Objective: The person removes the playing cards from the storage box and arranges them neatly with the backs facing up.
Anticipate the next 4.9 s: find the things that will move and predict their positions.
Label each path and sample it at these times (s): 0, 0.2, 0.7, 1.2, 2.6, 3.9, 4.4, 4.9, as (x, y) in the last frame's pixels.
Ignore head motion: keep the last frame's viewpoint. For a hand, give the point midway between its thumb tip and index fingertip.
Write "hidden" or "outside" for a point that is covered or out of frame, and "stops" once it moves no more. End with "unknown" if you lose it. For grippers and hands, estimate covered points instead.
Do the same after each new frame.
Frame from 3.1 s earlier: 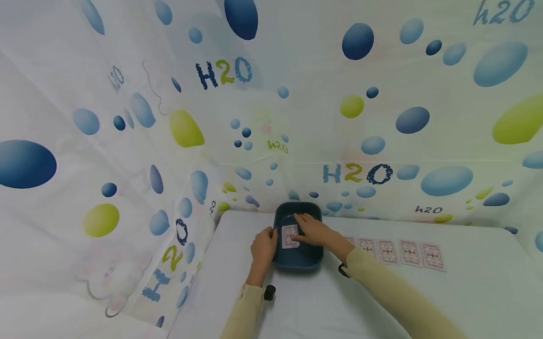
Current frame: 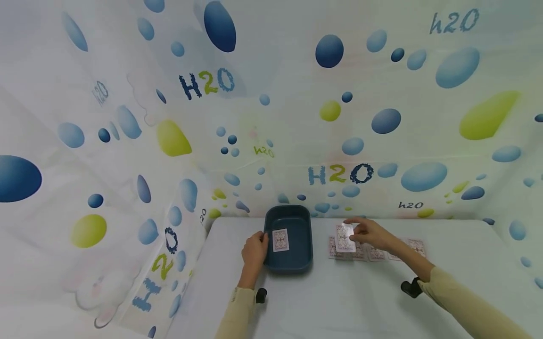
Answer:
red-backed playing card: (345, 237) (355, 240) (377, 243) (405, 245) (440, 249) stops
right hand: (341, 231) (350, 234) (372, 235) (400, 238) (433, 244) (379, 227) (340, 226) (300, 222)

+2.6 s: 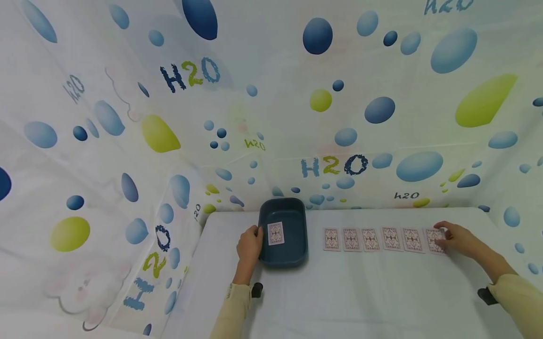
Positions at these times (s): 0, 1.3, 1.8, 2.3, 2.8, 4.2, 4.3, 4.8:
red-backed playing card: (276, 234) (276, 234) (276, 234) (276, 234) (276, 234) (273, 232) (273, 231) (290, 227)
right hand: (429, 235) (374, 219) (335, 219) (294, 216) (270, 223) (267, 226) (267, 225) (284, 220)

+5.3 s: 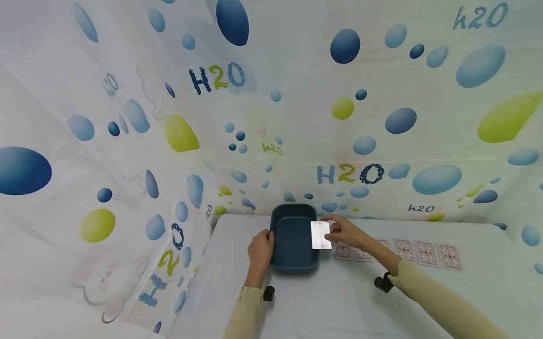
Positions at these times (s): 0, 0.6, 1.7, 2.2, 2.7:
red-backed playing card: (321, 234) (354, 239) (449, 252) (471, 256) (475, 257)
right hand: (317, 228) (350, 232) (442, 245) (465, 249) (469, 249)

